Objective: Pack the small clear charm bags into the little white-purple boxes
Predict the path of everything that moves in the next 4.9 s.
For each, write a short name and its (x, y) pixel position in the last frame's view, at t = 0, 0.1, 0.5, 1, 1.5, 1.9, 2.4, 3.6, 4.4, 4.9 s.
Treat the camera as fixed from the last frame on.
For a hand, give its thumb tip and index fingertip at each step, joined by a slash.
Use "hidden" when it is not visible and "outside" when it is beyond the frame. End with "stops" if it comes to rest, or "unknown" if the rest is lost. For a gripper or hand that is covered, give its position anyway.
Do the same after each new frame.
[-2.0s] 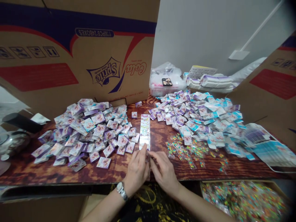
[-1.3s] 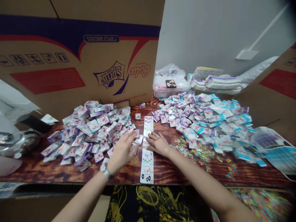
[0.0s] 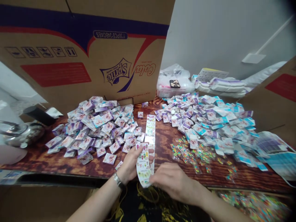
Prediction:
pile of little white-purple boxes: (96, 129) (96, 129) (96, 129) (96, 129) (96, 129) (97, 129) (99, 128) (103, 128) (103, 129) (98, 127)
colorful sticker strip: (144, 165) (149, 161) (149, 156) (150, 158) (148, 164) (150, 158) (149, 158) (151, 161) (154, 158) (162, 155)
left hand: (144, 145)/(150, 148) (146, 148)/(153, 150) (155, 159)/(157, 156) (149, 154)/(153, 156) (137, 174)/(141, 163) (125, 150)/(134, 142) (114, 126)/(108, 113) (98, 120)/(98, 112) (88, 122)/(82, 112) (120, 151)/(126, 140)
right hand: (157, 179)/(151, 180) (159, 161)/(154, 160) (159, 154)/(153, 150) (155, 165)/(148, 164) (152, 164)/(149, 163) (154, 159)/(150, 156) (153, 160)/(149, 157) (155, 164)/(152, 159) (159, 160)/(155, 157) (165, 157)/(162, 154)

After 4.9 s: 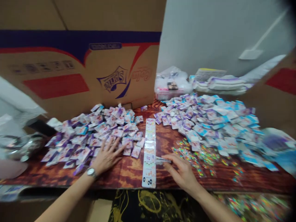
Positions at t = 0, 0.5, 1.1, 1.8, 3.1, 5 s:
pile of little white-purple boxes: (96, 136) (100, 135) (99, 134) (102, 134) (99, 135) hidden
colorful sticker strip: (162, 161) (175, 155) (168, 156) (165, 156) (176, 145) (187, 137)
left hand: (121, 158)/(126, 147) (113, 175)/(119, 159) (85, 172)/(99, 164) (81, 170)/(69, 161) (97, 163)/(95, 152) unknown
right hand: (166, 163)/(162, 159) (178, 157)/(177, 152) (171, 161)/(171, 155) (168, 161)/(167, 155) (177, 148)/(177, 141) (184, 140)/(183, 139)

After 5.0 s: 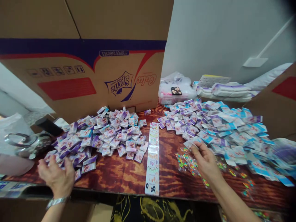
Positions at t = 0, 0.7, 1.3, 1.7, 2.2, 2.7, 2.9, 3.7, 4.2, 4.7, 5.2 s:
colorful sticker strip: (192, 143) (151, 163) (150, 166) (155, 167) (166, 146) (187, 150) (178, 154) hidden hidden (181, 151) (181, 153)
little white-purple box: hidden hidden hidden hidden hidden hidden hidden (179, 126) (158, 154) (151, 166) (152, 167)
right hand: (189, 147)/(188, 145) (154, 166)/(150, 163) (151, 168)/(150, 171) (160, 169)/(157, 170) (168, 145)/(166, 145) (187, 152)/(186, 152) (181, 155)/(179, 154) (175, 130)/(176, 127) (162, 153)/(161, 153) (180, 151)/(179, 153) (181, 151)/(182, 152)

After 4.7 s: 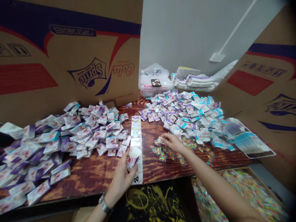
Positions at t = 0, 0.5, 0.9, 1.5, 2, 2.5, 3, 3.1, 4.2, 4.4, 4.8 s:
colorful sticker strip: (160, 140) (162, 141) (160, 137) (138, 156) (136, 157) (136, 158) (136, 158) (136, 158) (135, 161) (134, 157) (132, 158)
little white-purple box: (133, 159) (134, 159) (133, 160) (132, 162) (131, 163) (130, 165) (130, 166) (130, 166) (132, 167) (129, 163) (128, 163)
small clear charm bag: hidden (165, 144) (161, 141) (150, 150) (137, 160) (138, 161) (139, 163) (139, 163) (143, 172) (143, 174) (147, 170)
left hand: (136, 163)/(132, 150) (137, 164)/(132, 152) (133, 164)/(131, 150) (131, 169)/(132, 153) (133, 169)/(133, 153) (131, 171)/(134, 155) (129, 172)/(133, 155) (128, 172)/(133, 155) (134, 171)/(134, 156) (131, 168)/(131, 153) (129, 167)/(128, 152)
right hand: (160, 140)/(159, 141) (161, 139)/(163, 140) (161, 137)/(160, 135) (142, 157)/(140, 158) (143, 166)/(138, 167) (146, 164)/(140, 166) (142, 161)/(141, 161) (142, 161)/(141, 161) (137, 167)/(134, 162) (139, 160)/(134, 155) (149, 172)/(149, 171)

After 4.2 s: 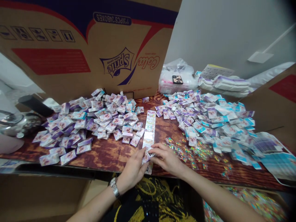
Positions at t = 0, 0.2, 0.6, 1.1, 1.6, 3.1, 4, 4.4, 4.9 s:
little white-purple box: (146, 157) (143, 153) (142, 152) (144, 154) (145, 153) (147, 150) (141, 141) stops
small clear charm bag: (156, 164) (156, 165) (157, 164) (154, 151) hidden hidden hidden hidden hidden
left hand: (147, 161)/(148, 148) (145, 157)/(146, 144) (143, 156)/(144, 142) (142, 158)/(146, 145) (142, 161)/(148, 145) (144, 157)/(146, 143) (141, 137)/(142, 136) (143, 140)/(142, 138) (142, 142)/(140, 138)
right hand: (151, 158)/(148, 153) (154, 152)/(149, 146) (159, 166)/(159, 165) (156, 148)/(153, 150) (149, 152)/(148, 150) (153, 150)/(149, 149) (150, 154)/(147, 150) (150, 153)/(147, 152) (150, 152)/(148, 150)

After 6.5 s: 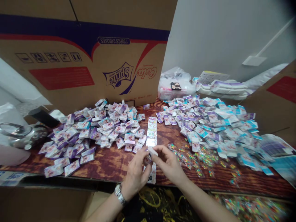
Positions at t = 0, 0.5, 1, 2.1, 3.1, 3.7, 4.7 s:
little white-purple box: (149, 155) (147, 156) (149, 156) (130, 138) hidden hidden hidden
colorful sticker strip: hidden hidden hidden (151, 149) (151, 149) (146, 162) (151, 156)
left hand: (148, 165)/(149, 151) (148, 164)/(147, 148) (147, 163)/(146, 146) (132, 149)/(131, 134) (154, 169)/(155, 158) (145, 146)/(150, 147) (150, 154)/(154, 154)
right hand: (153, 156)/(151, 151) (152, 154)/(149, 152) (154, 154)/(150, 153) (150, 158)/(149, 144) (151, 146)/(149, 138) (158, 175)/(149, 173) (156, 164)/(150, 161)

